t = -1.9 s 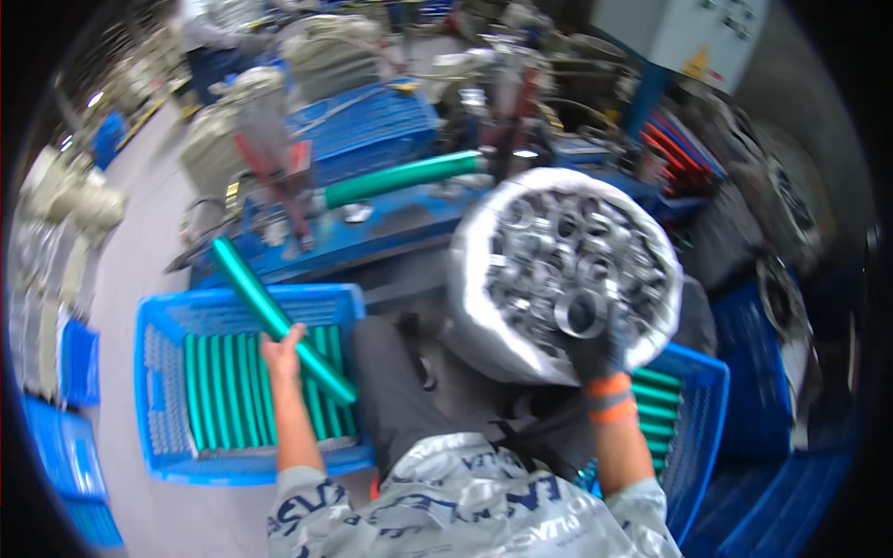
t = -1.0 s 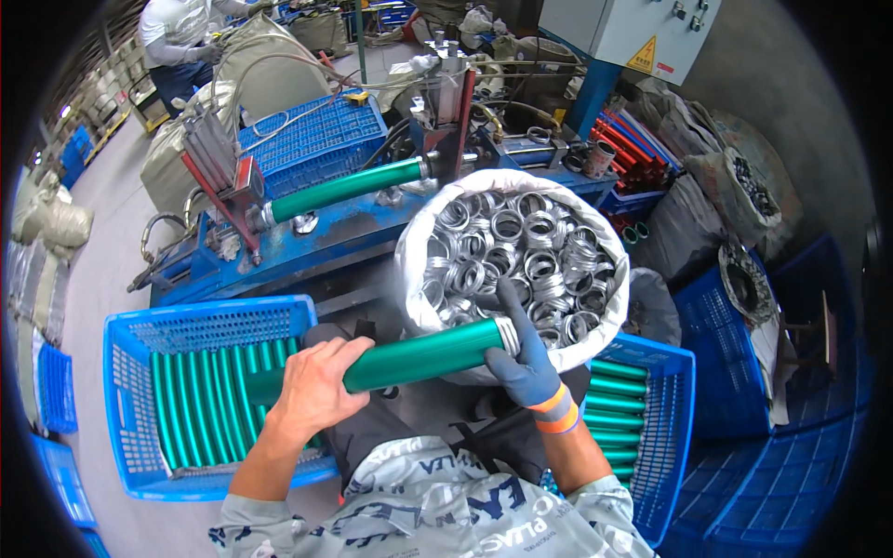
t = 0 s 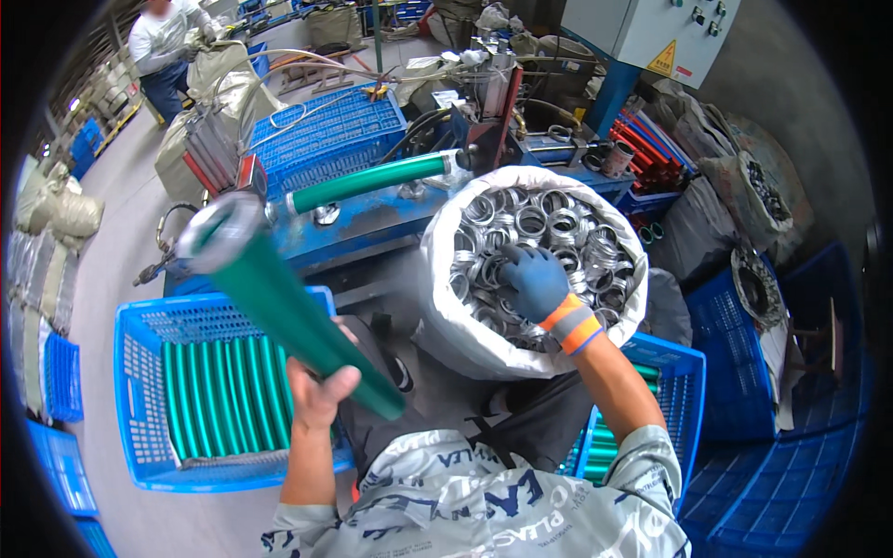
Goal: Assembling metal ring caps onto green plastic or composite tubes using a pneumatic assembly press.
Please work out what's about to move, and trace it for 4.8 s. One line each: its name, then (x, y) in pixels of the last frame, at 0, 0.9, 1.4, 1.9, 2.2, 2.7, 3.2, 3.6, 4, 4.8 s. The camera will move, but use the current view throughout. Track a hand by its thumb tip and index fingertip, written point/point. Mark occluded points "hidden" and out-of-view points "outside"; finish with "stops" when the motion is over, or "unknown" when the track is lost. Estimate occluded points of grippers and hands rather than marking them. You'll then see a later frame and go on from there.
green tube: (300, 321) (378, 332) (392, 333) (382, 332) (278, 318) (404, 376) (389, 351) (394, 347) (410, 348) (408, 345)
threaded metal ring cap: (220, 232) (224, 320) (240, 332) (233, 327) (127, 212) hidden hidden hidden hidden hidden
threaded metal ring cap: hidden (515, 333) (529, 326) (514, 326) (431, 379) (270, 394) (286, 396) (284, 387) (278, 371) (267, 367)
threaded metal ring cap: hidden hidden hidden hidden hidden hidden hidden (552, 291) (545, 309) (527, 318)
left hand: (362, 376)/(345, 327) (344, 333)/(349, 307) (359, 334)/(364, 313) (345, 331)/(355, 310) (313, 337)/(292, 283) (381, 402)/(397, 355) (373, 381)/(369, 335) (378, 374)/(378, 326) (393, 371)/(405, 320) (395, 369)/(410, 319)
right hand: (507, 292)/(506, 276) (518, 351)/(517, 296) (508, 338)/(533, 276) (492, 336)/(516, 279) (530, 386)/(539, 284) (491, 383)/(505, 301) (543, 309)/(544, 270) (553, 303)/(550, 261) (574, 301)/(537, 268) (510, 332)/(525, 280)

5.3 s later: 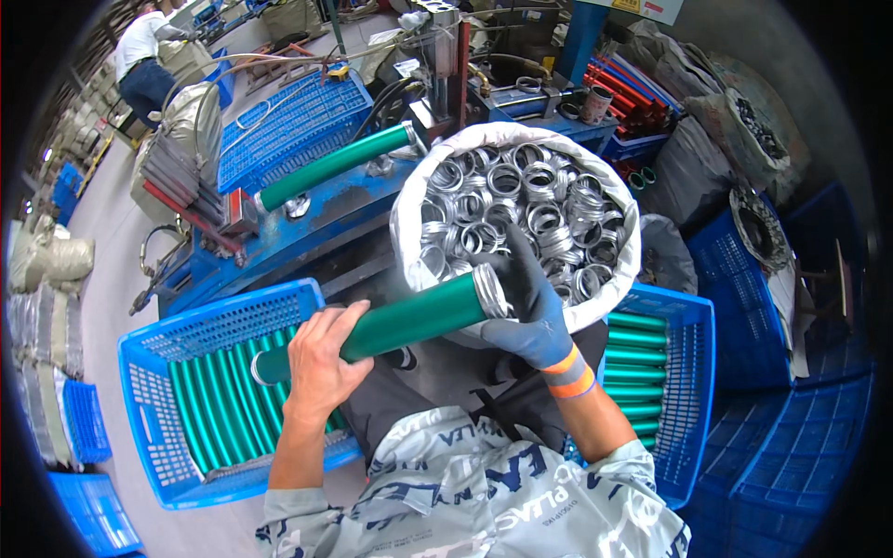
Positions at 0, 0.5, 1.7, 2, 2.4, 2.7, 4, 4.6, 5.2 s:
green tube: (377, 331) (295, 340) (325, 155) (329, 166) (328, 167) (337, 158) stops
green tube: (333, 165) (333, 165) (655, 74) (723, 174) (705, 180) (735, 359) hidden hidden hidden
threaded metal ring cap: (258, 368) (217, 411) (230, 206) (247, 207) (249, 205) (254, 198) stops
threaded metal ring cap: (490, 292) (343, 271) (400, 95) (403, 122) (400, 123) (413, 118) hidden hidden hidden
left hand: (363, 354)/(365, 305) (294, 362)/(278, 321) (321, 161)/(326, 132) (329, 166)/(337, 148) (328, 163)/(333, 150) (333, 159)/(337, 144) (303, 380)/(291, 381) (282, 406)/(267, 408) (201, 440)/(185, 441)
right hand: (482, 336)/(506, 231) (428, 167)/(422, 140) (594, 208)/(599, 166) (648, 277)/(643, 248) (649, 282)/(640, 247) (688, 394)/(703, 387) (644, 349)/(651, 334) (513, 291)/(512, 273) (523, 296)/(522, 280)

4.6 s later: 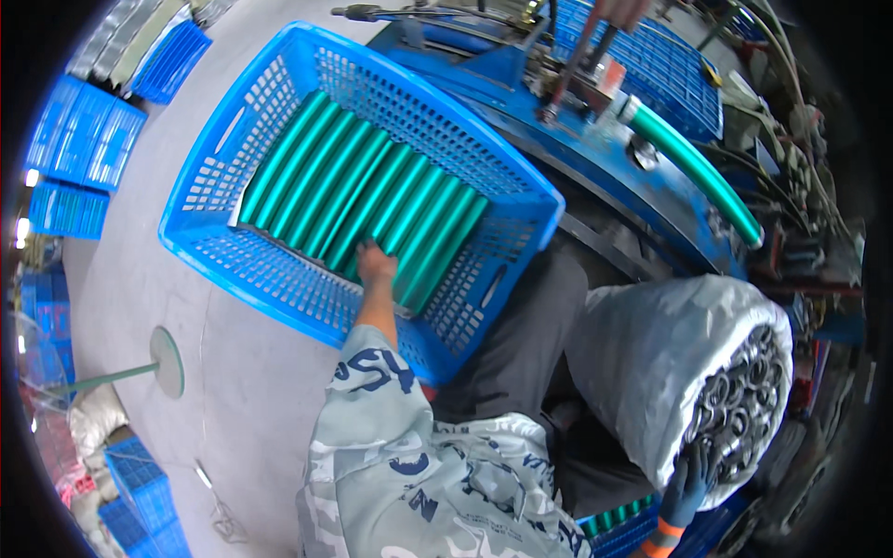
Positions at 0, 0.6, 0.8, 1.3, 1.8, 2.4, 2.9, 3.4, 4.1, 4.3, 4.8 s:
green tube: hidden (291, 155) (311, 152) (394, 169) (695, 388) (710, 474) (692, 469) (687, 454) (686, 403) (685, 408) (702, 435)
threaded metal ring cap: hidden hidden hidden hidden (723, 456) (723, 501) (716, 502) (715, 491) (745, 312) (674, 337) (646, 331)
threaded metal ring cap: hidden hidden hidden hidden hidden (701, 520) (699, 521) (699, 506) (734, 491) (732, 492) (719, 482)
left hand: (389, 257)/(371, 241) (272, 200)/(252, 185) (297, 202)/(280, 190) (440, 202)/(413, 192) (682, 416)/(750, 383) (687, 488)/(748, 471) (671, 478)/(727, 467) (671, 471)/(731, 465) (711, 385)/(715, 349) (689, 386)/(699, 358) (681, 391)/(690, 356)
right hand: (687, 466)/(696, 450) (681, 468)/(689, 452) (685, 476)/(695, 459) (682, 466)/(695, 452) (719, 482)/(729, 461) (698, 522)/(742, 480) (708, 518)/(737, 475) (700, 506)/(732, 470) (737, 505)/(743, 473) (725, 508)/(741, 478) (708, 499)/(735, 462)

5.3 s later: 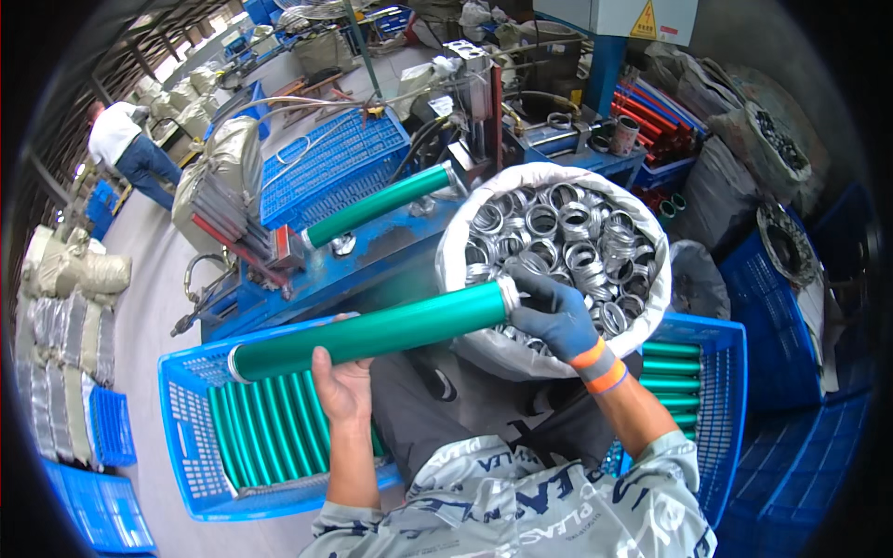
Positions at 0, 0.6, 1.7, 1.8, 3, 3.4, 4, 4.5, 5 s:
green tube: (378, 204) (369, 209) (761, 261) (761, 261) (712, 489) (633, 514) (642, 522) hidden hidden
green tube: (373, 332) (303, 318) (369, 207) (369, 207) (353, 201) (371, 205) stops
threaded metal ring cap: (307, 240) (309, 236) (616, 312) (617, 312) hidden (579, 515) hidden hidden hidden
threaded metal ring cap: (449, 174) hidden hidden hidden (766, 457) (687, 506) (695, 512) hidden hidden
threaded metal ring cap: (234, 364) (234, 378) (296, 245) (297, 245) hidden hidden hidden (307, 235) (307, 235)
threaded metal ring cap: (509, 297) (353, 251) (439, 170) (440, 171) hidden hidden hidden (450, 169) (450, 169)
left hand: (316, 350)/(331, 321) (272, 357)/(285, 339) (358, 203)/(365, 212) (358, 204)/(365, 212) (341, 199)/(352, 213) (348, 233)/(347, 237) (355, 353)/(348, 355) (352, 429)/(341, 435) (324, 433)/(310, 436)
right hand: (510, 317)/(505, 275) (390, 190)/(387, 167) (701, 312)/(717, 249) (701, 310)/(716, 250) (678, 496)/(681, 505) (616, 509)/(610, 522) (598, 515)/(599, 525) (713, 338)/(718, 321) (549, 315)/(536, 288)

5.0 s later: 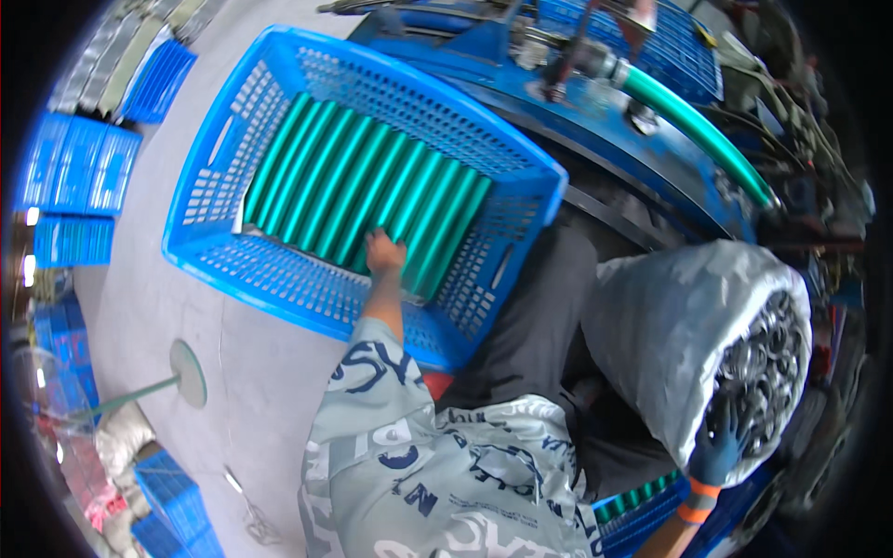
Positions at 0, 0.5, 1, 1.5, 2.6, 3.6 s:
green tube: (310, 174) (310, 174) (309, 165) (381, 206) (656, 338) (670, 388)
green tube: hidden (325, 170) (325, 170) (340, 186) (644, 484) (644, 484)
left hand: (401, 243)/(383, 233) (309, 212)/(275, 199) (312, 220)/(281, 206) (375, 253)/(358, 232) (665, 414)/(712, 378) (669, 431)/(720, 411)
right hand: (715, 423)/(734, 399) (708, 428)/(722, 404) (707, 416)/(721, 393) (699, 419)/(712, 400) (737, 475)/(743, 463) (735, 480)/(776, 439)

